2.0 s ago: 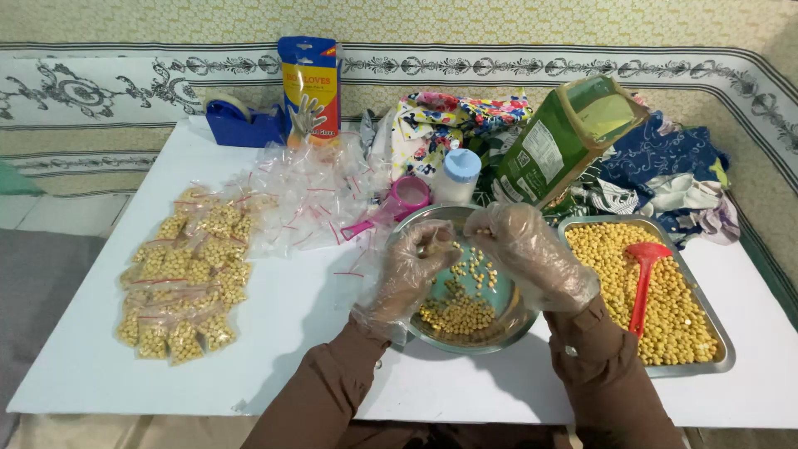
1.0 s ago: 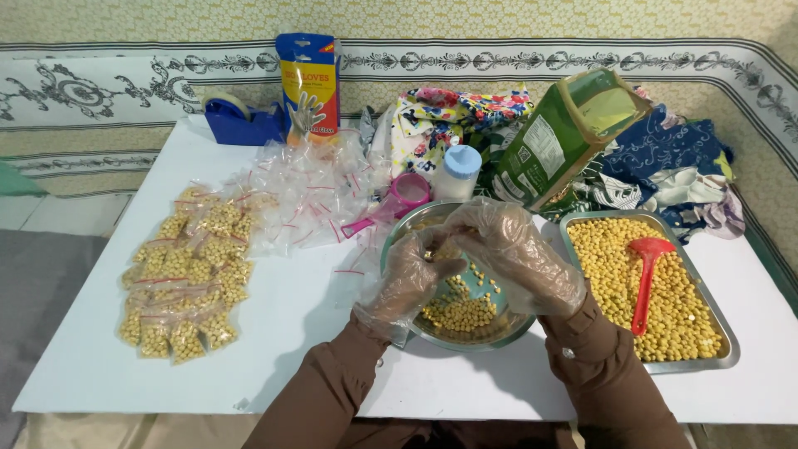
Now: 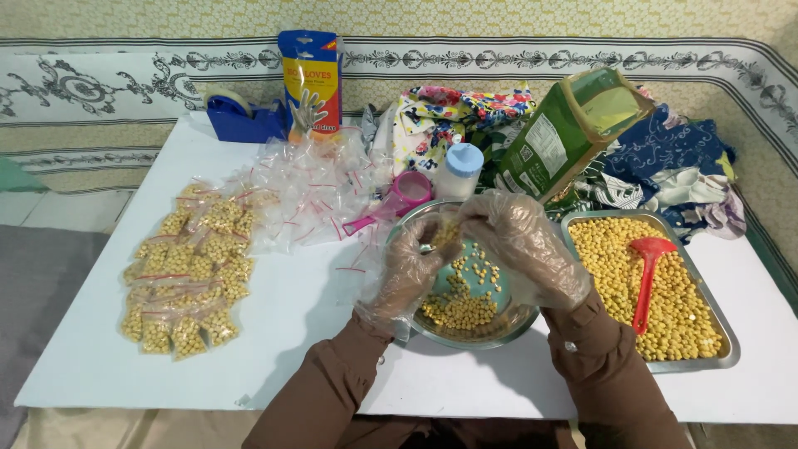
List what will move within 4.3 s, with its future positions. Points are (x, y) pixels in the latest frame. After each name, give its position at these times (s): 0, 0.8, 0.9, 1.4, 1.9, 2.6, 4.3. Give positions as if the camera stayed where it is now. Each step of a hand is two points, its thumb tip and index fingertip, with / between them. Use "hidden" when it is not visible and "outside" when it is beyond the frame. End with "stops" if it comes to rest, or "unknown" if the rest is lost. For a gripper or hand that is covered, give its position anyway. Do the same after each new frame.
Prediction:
small zip bag of soybeans: (445, 237) (449, 243) (449, 244) (434, 251) (357, 281) (234, 301) (232, 315)
left hand: (468, 237)/(454, 217) (450, 225)/(445, 224) (449, 226)/(446, 224) (426, 230)/(426, 227) (338, 268)/(344, 265) (221, 300)/(216, 299) (328, 282)/(332, 280)
right hand: (464, 223)/(455, 218) (455, 229)/(453, 221) (462, 223)/(452, 215) (438, 233)/(436, 229) (359, 262)/(346, 256) (239, 293)/(240, 282) (342, 273)/(341, 260)

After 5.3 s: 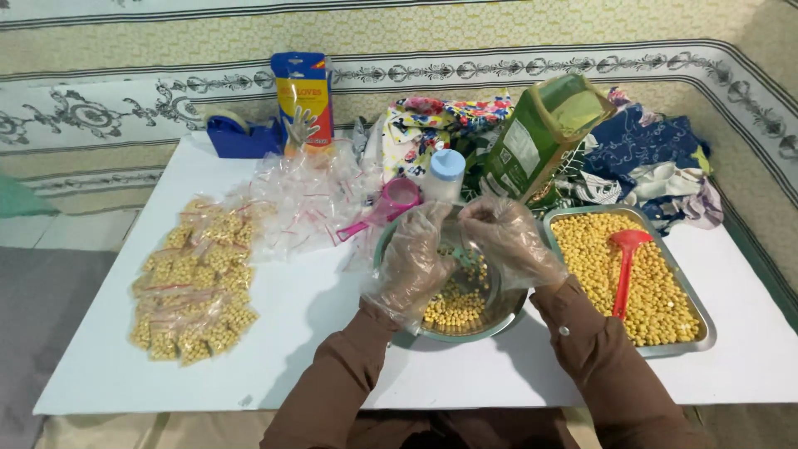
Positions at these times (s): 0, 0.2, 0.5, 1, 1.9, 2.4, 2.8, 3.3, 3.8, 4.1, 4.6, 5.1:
small zip bag of soybeans: (451, 231) (453, 241) (445, 245) (441, 244) (439, 236) (418, 229) (421, 229) (430, 235) stops
left hand: (458, 260)/(445, 208) (468, 269)/(455, 217) (452, 264)/(450, 225) (455, 258)/(442, 226) (450, 238)/(435, 218) (444, 230)/(426, 210) (446, 234)/(426, 210) (452, 233)/(439, 213) (462, 250)/(450, 222) (462, 249)/(451, 225) (461, 241)/(448, 217) (463, 242)/(450, 217)
right hand: (458, 224)/(458, 217) (458, 226)/(456, 217) (451, 239)/(448, 227) (445, 236)/(443, 225) (452, 232)/(450, 222) (461, 326)/(437, 279) (426, 300)/(430, 287) (465, 242)/(453, 240) (447, 235)/(435, 222) (444, 232)/(432, 223) (441, 231)/(426, 225) (443, 225)/(437, 211)

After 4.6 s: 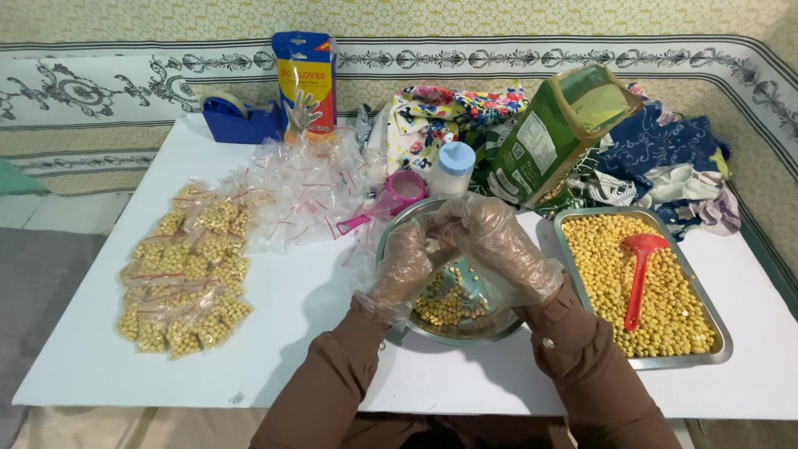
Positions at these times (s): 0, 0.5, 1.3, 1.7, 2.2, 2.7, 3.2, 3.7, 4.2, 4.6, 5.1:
small zip bag of soybeans: (436, 242) (440, 238) (428, 234) (427, 230) (427, 229) (434, 235) (438, 242) (437, 245) (428, 229) stops
left hand: (473, 242)/(459, 216) (474, 243)/(461, 216) (455, 226)/(443, 210) (461, 237)/(440, 207) (457, 236)/(439, 205) (456, 234)/(452, 218) (477, 241)/(465, 222) (460, 234)/(455, 211) (448, 228)/(436, 202) stops
right hand: (452, 230)/(436, 223) (453, 224)/(447, 209) (463, 263)/(469, 252) (449, 314)/(446, 287) (445, 304)/(446, 304) (470, 242)/(464, 240) (450, 224)/(445, 213) (454, 224)/(443, 217) (472, 234)/(471, 232) (479, 245)/(482, 240) (486, 253)/(495, 250)

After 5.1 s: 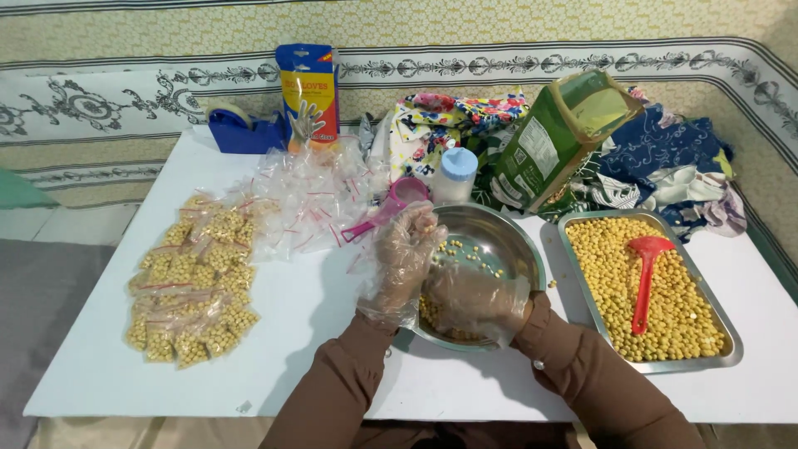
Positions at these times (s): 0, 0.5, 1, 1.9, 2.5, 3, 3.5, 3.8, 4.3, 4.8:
small zip bag of soybeans: (424, 229) (425, 232) (442, 248) (443, 244) (443, 247) (447, 244) (443, 247) (437, 248) (428, 235) (427, 233)
left hand: (447, 229)/(429, 207) (448, 236)/(434, 212) (454, 243)/(453, 234) (463, 249)/(454, 225) (471, 253)/(466, 232) (469, 244)/(461, 229) (470, 251)/(458, 230) (461, 240)/(451, 236) (448, 232)/(442, 226) (450, 231)/(438, 230)
right hand: (486, 255)/(495, 253) (483, 252)/(490, 246) (457, 244)/(452, 229) (464, 238)/(456, 225) (446, 249)/(442, 240) (467, 234)/(462, 228) (454, 237)/(454, 229) (439, 245)/(445, 232) (468, 254)/(473, 234) (439, 301)/(438, 289)

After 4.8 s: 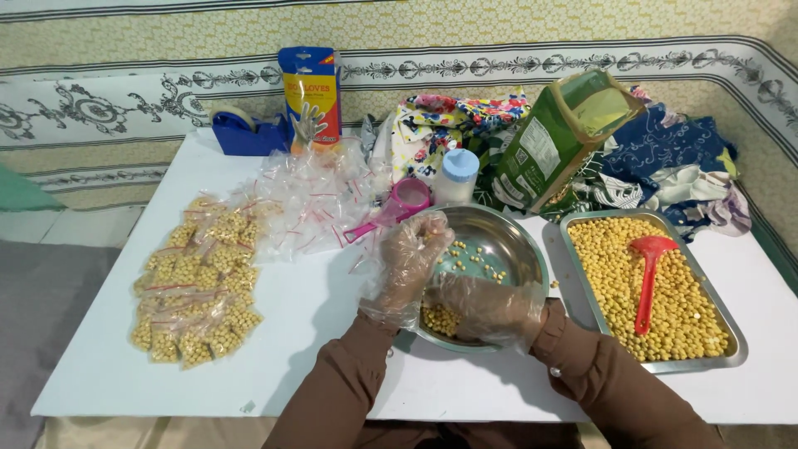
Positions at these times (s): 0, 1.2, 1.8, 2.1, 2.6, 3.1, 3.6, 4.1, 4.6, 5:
small zip bag of soybeans: (431, 232) (441, 250) (441, 250) (441, 251) (444, 249) (446, 242) (426, 227) (420, 221) (426, 228) (431, 235)
left hand: (454, 230)/(442, 229) (468, 246)/(461, 240) (467, 253)/(462, 245) (469, 252)/(463, 244) (475, 248)/(468, 237) (485, 255)/(465, 217) (453, 224)/(438, 210) (445, 223)/(424, 200) (453, 229)/(433, 204) (458, 232)/(444, 211)
right hand: (443, 300)/(442, 288) (459, 241)/(450, 234) (457, 238)/(451, 230) (462, 231)/(452, 228) (456, 239)/(450, 227) (463, 227)/(454, 216) (465, 230)/(464, 228) (444, 300)/(435, 285) (473, 260)/(482, 260) (467, 235)/(465, 233)

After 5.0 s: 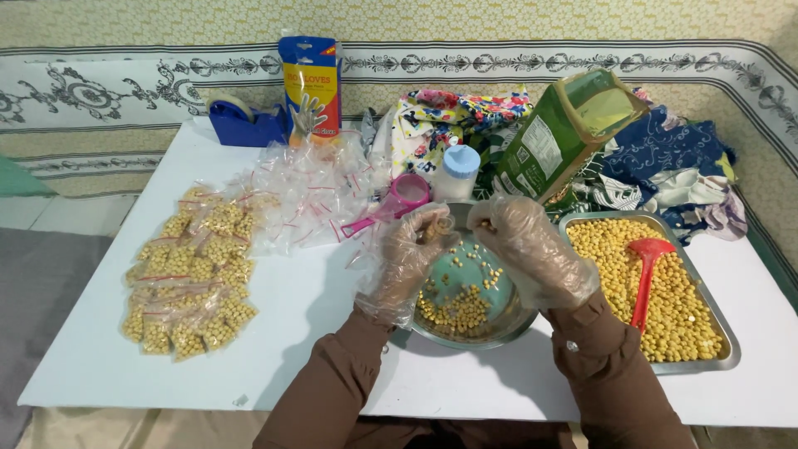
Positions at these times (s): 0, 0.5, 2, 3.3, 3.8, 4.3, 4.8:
small zip bag of soybeans: (434, 233) (441, 243) (439, 244) (439, 249) (347, 281) (265, 277) (262, 278)
left hand: (462, 232)/(448, 210) (478, 248)/(466, 224) (467, 237)/(465, 228) (431, 231)/(423, 225) (339, 272)/(324, 273) (244, 271)/(236, 283) (240, 289)/(228, 278)
right hand: (470, 235)/(469, 233) (456, 235)/(450, 227) (464, 230)/(461, 231) (445, 230)/(440, 222) (347, 256)/(346, 248) (285, 285)/(283, 278) (282, 271)/(287, 272)

